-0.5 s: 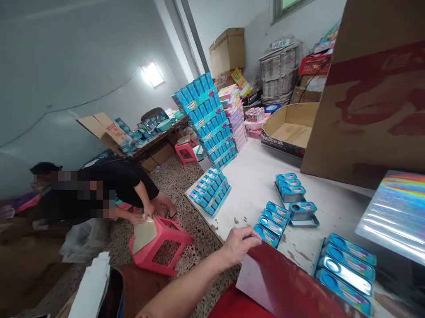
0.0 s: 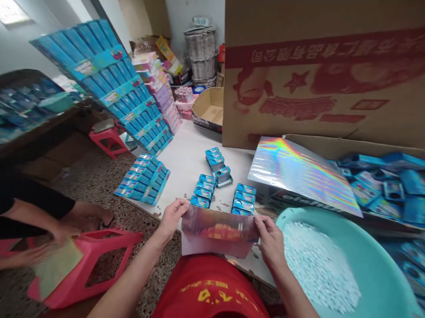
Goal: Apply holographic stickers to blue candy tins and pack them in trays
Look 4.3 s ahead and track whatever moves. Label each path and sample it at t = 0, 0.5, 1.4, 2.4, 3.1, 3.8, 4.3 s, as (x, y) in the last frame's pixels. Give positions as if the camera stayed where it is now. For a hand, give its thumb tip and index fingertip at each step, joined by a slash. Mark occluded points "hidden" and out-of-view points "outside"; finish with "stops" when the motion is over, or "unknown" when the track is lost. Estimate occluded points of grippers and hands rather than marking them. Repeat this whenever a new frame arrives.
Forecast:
holographic sticker sheet: (219, 231) (253, 270) (230, 224) (227, 237) (224, 239) (220, 243) (201, 241)
left hand: (189, 204)/(188, 209) (158, 226)/(157, 226) (188, 229)/(188, 220) (198, 242)/(199, 243) (192, 236)/(194, 223) (180, 246)/(184, 239) (146, 279)/(152, 285)
right hand: (256, 216)/(252, 220) outside (261, 277)/(257, 276) (258, 248)/(261, 247) (256, 258)/(267, 244) (253, 260)/(257, 245) (196, 268)/(208, 238)

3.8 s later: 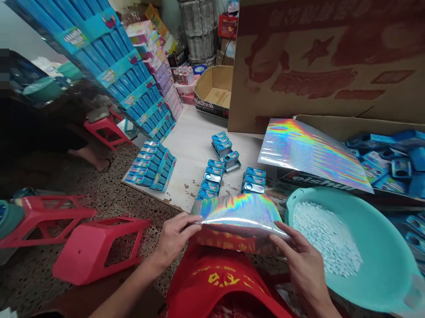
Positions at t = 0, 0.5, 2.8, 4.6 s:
holographic sticker sheet: (238, 221) (222, 218) hidden (202, 255)
left hand: (199, 224)/(202, 219) (173, 253)/(180, 258) (183, 186)/(170, 191) (182, 185)/(166, 187)
right hand: (272, 234)/(273, 221) (219, 243)/(229, 215) unknown

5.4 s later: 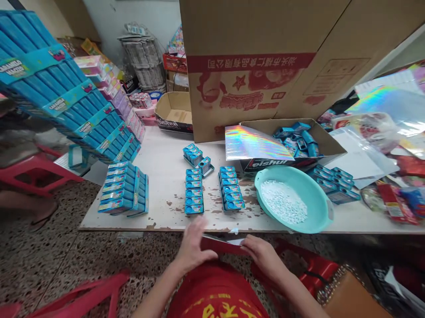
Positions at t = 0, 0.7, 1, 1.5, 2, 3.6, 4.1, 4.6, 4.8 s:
holographic sticker sheet: (224, 243) (237, 236) (228, 230) (231, 222) (227, 219) (225, 212) (224, 212) (220, 215) (222, 211)
tray of six blue candy tins: (194, 192) (194, 192) (194, 192) (194, 192) (196, 193) (185, 177) (180, 178) (176, 179) (176, 179)
tray of six blue candy tins: (231, 188) (231, 188) (231, 188) (231, 188) (230, 190) (207, 174) stops
partly filled tray of blue tins: (198, 160) (198, 160) (194, 156) (187, 148) stops
left hand: (210, 244)/(206, 222) (226, 233)/(225, 237) (223, 226)/(223, 230) (214, 215)/(216, 213) (202, 211)/(197, 192) (209, 194)/(211, 197) unknown
right hand: (242, 243)/(243, 253) (219, 174)/(216, 175) unknown

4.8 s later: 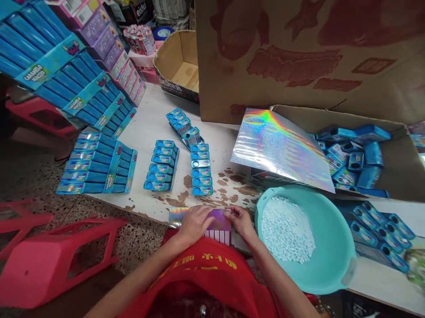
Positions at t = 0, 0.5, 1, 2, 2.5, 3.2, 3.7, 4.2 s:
left hand: (209, 214)/(210, 209) (220, 209)/(219, 213) (220, 208)/(220, 213) (196, 198)/(199, 194) (187, 195)/(189, 191) (218, 210)/(217, 210) (216, 208)/(216, 212) (222, 215)/(225, 216)
right hand: (224, 213)/(225, 210) (230, 219)/(224, 209) (230, 222)/(225, 215) (207, 194)/(210, 198) (206, 190)/(214, 187) (229, 215)/(231, 206) (225, 220)/(222, 214) (227, 212)/(229, 215)

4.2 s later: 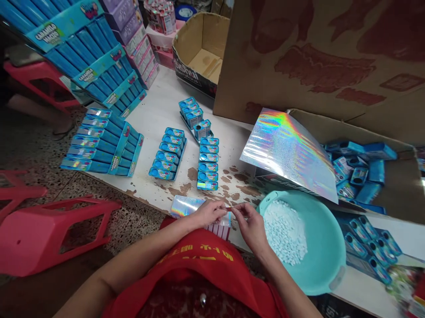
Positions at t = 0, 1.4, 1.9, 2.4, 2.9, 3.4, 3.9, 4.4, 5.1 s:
holographic sticker strip: (228, 209) (205, 175) stops
holographic sticker strip: hidden hidden hidden (223, 204) (203, 167) (206, 166) stops
left hand: (226, 209)/(227, 211) (213, 207)/(212, 203) (211, 199)/(210, 205) (221, 206)/(224, 205) (195, 165)/(197, 164) (195, 168)/(196, 167) (194, 174)/(196, 174) (211, 205)/(210, 205) (210, 200)/(209, 204)
right hand: (232, 207)/(233, 211) (220, 207)/(221, 208) (219, 214)/(216, 210) (228, 203)/(230, 207) (210, 165)/(211, 168) (210, 164)/(218, 165) (215, 165)/(219, 167) (220, 207)/(220, 209) (216, 212)/(216, 216)

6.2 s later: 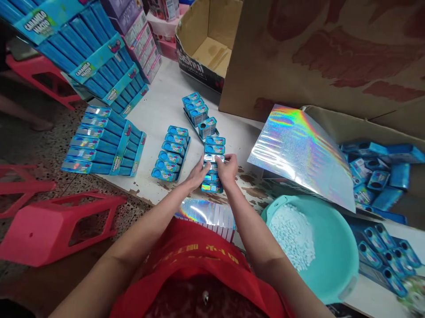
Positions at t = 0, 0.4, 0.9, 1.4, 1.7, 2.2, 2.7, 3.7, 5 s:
holographic sticker strip: hidden hidden hidden (215, 215) (218, 200) (210, 149) stops
left hand: (205, 162)/(205, 158) (208, 207)/(206, 204) (206, 202)/(205, 207) (208, 200)/(209, 203) (214, 201)/(213, 207) (203, 148)/(205, 147) (200, 159)/(204, 164) (203, 200)/(204, 203) (199, 143)/(201, 144)
right hand: (218, 157)/(224, 157) (220, 207)/(226, 206) (215, 212)/(213, 204) (216, 213)/(218, 217) (221, 195)/(223, 199) (216, 149)/(219, 150) (222, 149)/(225, 151) (209, 215)/(209, 216) (217, 139)/(224, 138)

